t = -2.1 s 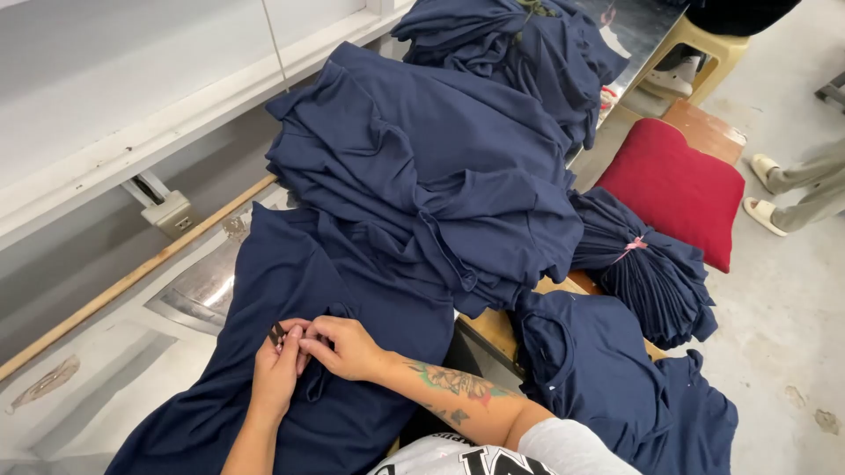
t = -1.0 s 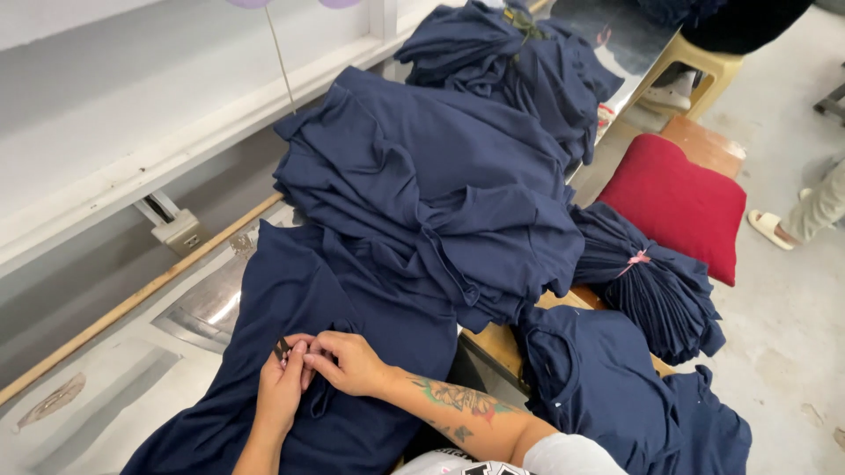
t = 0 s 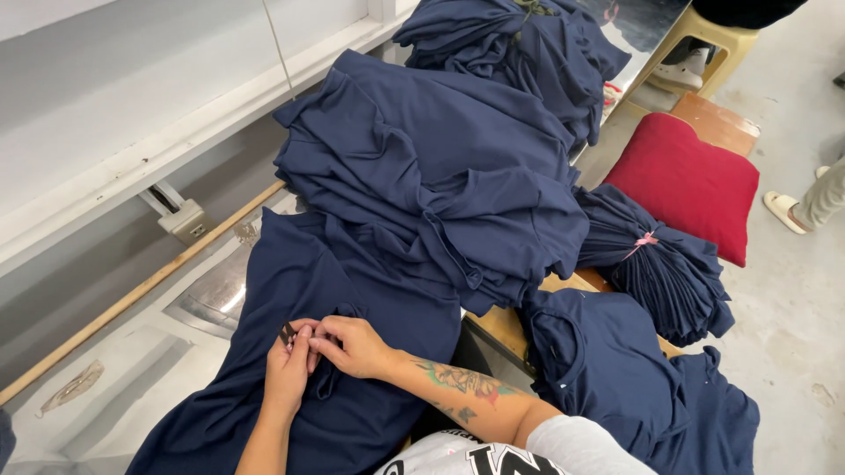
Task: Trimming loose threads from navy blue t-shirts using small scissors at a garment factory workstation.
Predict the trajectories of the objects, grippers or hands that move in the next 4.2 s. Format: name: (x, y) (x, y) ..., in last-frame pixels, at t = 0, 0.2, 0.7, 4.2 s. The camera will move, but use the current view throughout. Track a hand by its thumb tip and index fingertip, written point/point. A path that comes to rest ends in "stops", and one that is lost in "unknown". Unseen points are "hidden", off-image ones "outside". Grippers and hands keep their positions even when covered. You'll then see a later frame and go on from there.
right hand: (311, 339)/(319, 348) (310, 340)/(318, 349) (311, 339)/(317, 347) outside

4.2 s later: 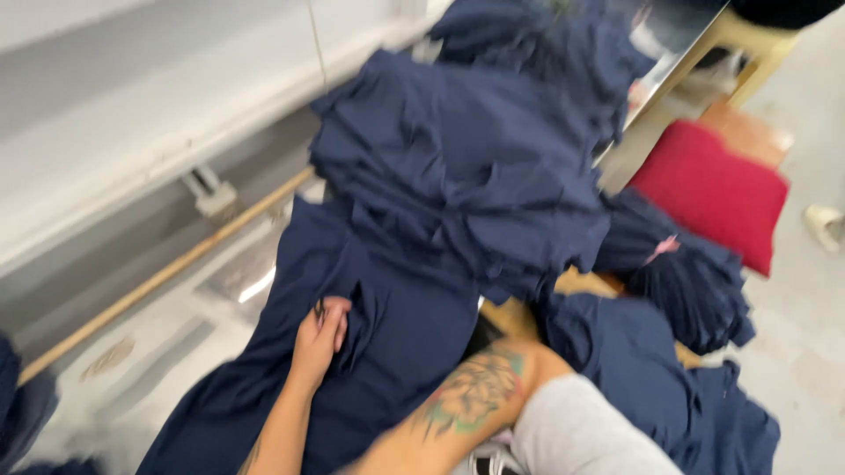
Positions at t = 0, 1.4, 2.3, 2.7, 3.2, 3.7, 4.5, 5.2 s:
small pink-handled thread snips: (319, 311) (323, 310) (306, 322) (306, 318) (307, 318) (301, 315) (310, 308) (321, 317)
left hand: (336, 305)/(349, 309) (340, 304)/(353, 305) (292, 296)/(321, 291) (295, 296)/(320, 290) (297, 296)/(322, 288) (298, 295)/(324, 297) (328, 301)/(326, 279) (342, 312)/(346, 323)
right hand: outside (477, 166)/(524, 121) (308, 302)/(326, 252) (315, 291)/(301, 284) (314, 291)/(304, 283) (313, 300)/(301, 287) (319, 294)/(324, 250) (340, 270)/(341, 241)

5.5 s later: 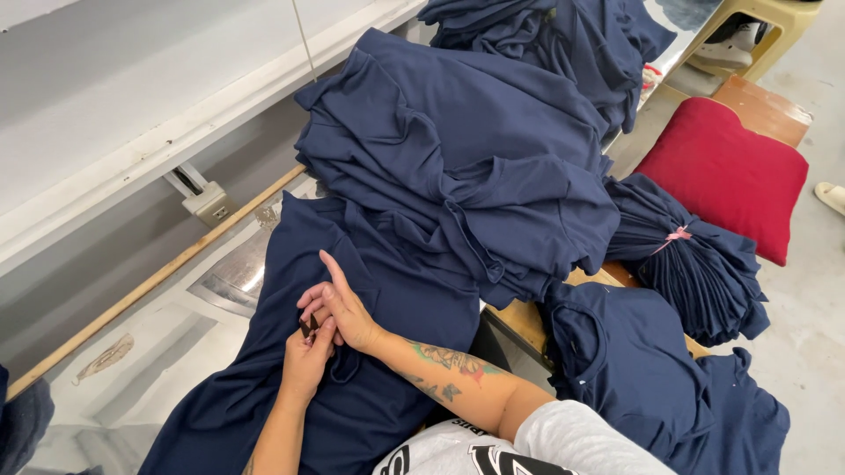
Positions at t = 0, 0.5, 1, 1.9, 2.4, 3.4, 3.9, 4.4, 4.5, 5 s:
left hand: (331, 323)/(335, 334) (330, 324)/(336, 320) (329, 322)/(327, 295) (329, 322)/(331, 307) (329, 321)/(334, 306) (330, 323)/(333, 302) (332, 322)/(332, 297) (332, 322)/(334, 300) (331, 322)/(337, 306) (337, 317)/(333, 317)
right hand: (322, 286)/(322, 250) (318, 288)/(315, 254) (316, 288)/(307, 260) (317, 289)/(308, 261) (318, 288)/(309, 262) (318, 290)/(306, 269) (319, 289)/(305, 274) (318, 290)/(305, 275) (318, 290)/(305, 275) (347, 279)/(330, 267)

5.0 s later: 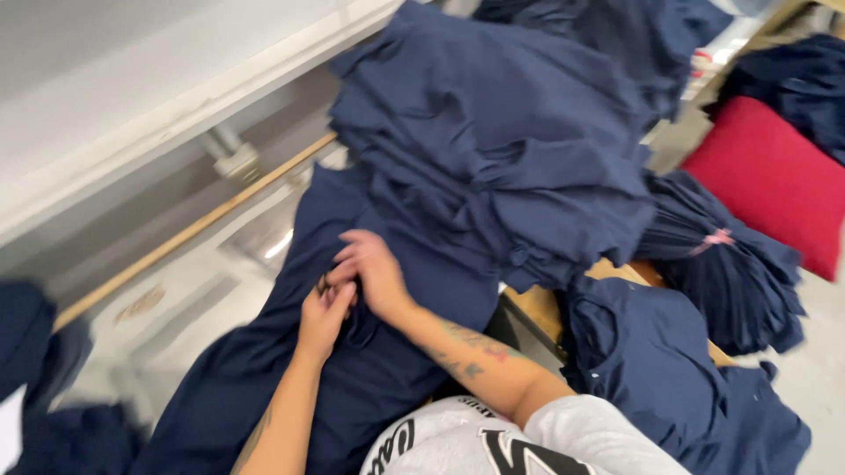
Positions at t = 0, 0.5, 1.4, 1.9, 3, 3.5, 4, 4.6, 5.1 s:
small pink-handled thread snips: (323, 288) (302, 299) (254, 323) (287, 325) (318, 315) (319, 318) hidden hidden hidden
navy blue t-shirt: (353, 330) (323, 350) (308, 372) (312, 369) (302, 378) (306, 378) (308, 377) (308, 381) (316, 376)
left hand: (353, 283)/(350, 283) (367, 312)/(344, 302) (277, 298)/(264, 277) (316, 306)/(309, 288) (322, 323)/(309, 305) (319, 325)/(310, 307) (314, 327)/(305, 310) (313, 334)/(306, 316) (313, 327)/(305, 309)
right hand: (367, 246)/(351, 233) (369, 277)/(388, 254) (384, 253)/(370, 261) (341, 296)/(337, 291) (331, 307)/(337, 289) (334, 306)/(340, 285) (337, 306)/(343, 282) (331, 311)/(338, 272) (338, 309)/(344, 280)

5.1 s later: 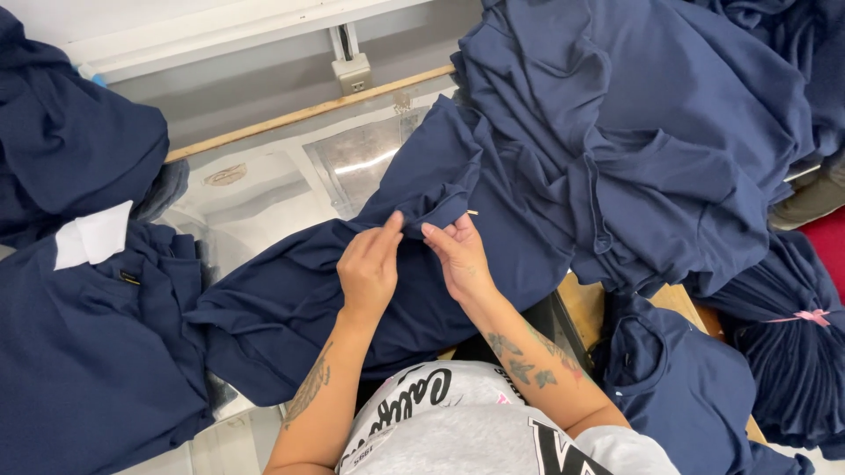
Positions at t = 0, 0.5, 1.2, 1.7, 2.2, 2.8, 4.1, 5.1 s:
small pink-handled thread snips: hidden hidden (364, 222) (367, 219) (377, 220) (340, 221) (426, 215) (360, 198)
navy blue t-shirt: (403, 267) (403, 267) (404, 264) (404, 268) (405, 267) (398, 241) (374, 262) (366, 269)
left hand: (397, 231)/(399, 211) (419, 257)/(416, 264) (371, 222)/(365, 220) (393, 227)/(393, 212) (380, 226)/(384, 196) (348, 228)/(339, 211) (425, 224)/(431, 218) (361, 212)/(366, 196)
right hand: (421, 226)/(434, 203) (475, 190)/(449, 186) (471, 239)/(479, 212) (487, 218)/(495, 215) (502, 228)/(503, 218) (507, 241)/(517, 224) (536, 252)/(532, 248) (464, 274)/(475, 283)

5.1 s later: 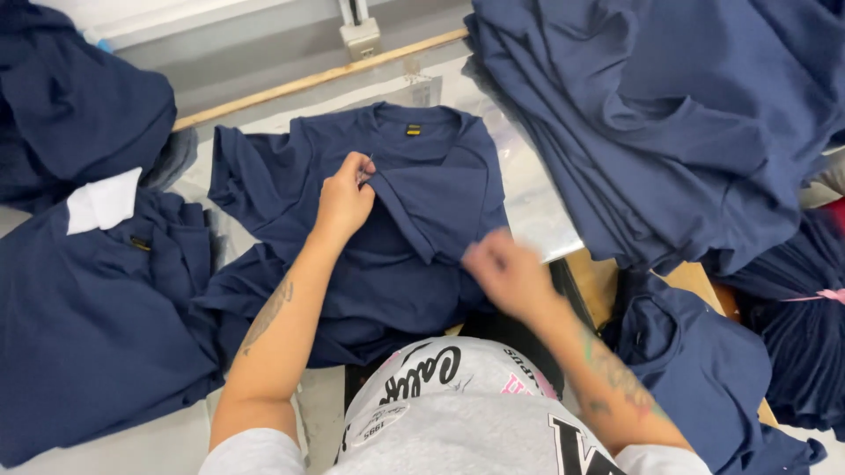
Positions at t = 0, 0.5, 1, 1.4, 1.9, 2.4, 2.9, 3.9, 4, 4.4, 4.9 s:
small pink-handled thread snips: (364, 172) (429, 237) (404, 220) (391, 229) (410, 235) (414, 231) (390, 183) (354, 110) (353, 112) (354, 114) (427, 172)
navy blue t-shirt: (370, 244) (363, 234) (360, 237) (359, 238) (361, 235) (359, 235) (367, 234) (393, 228) (395, 228) (391, 231) (384, 243)
left hand: (365, 186)/(370, 169) (433, 244)/(439, 222) (428, 217)/(425, 214) (420, 235)/(421, 210) (424, 239)/(429, 209) (434, 236)/(438, 208) (435, 232)/(440, 204) (359, 116)/(349, 111) (353, 118)/(349, 118) (351, 123)/(350, 114) (441, 180)/(443, 160)
right hand: (470, 251)/(481, 260) (453, 200)/(449, 175) (444, 202)/(446, 173) (452, 195)/(451, 167) (439, 245)/(445, 227) (454, 240)/(454, 233) (537, 251)/(535, 255) (476, 121)/(480, 114) (473, 121)/(475, 115) (481, 139)/(460, 131) (463, 160)/(453, 168)

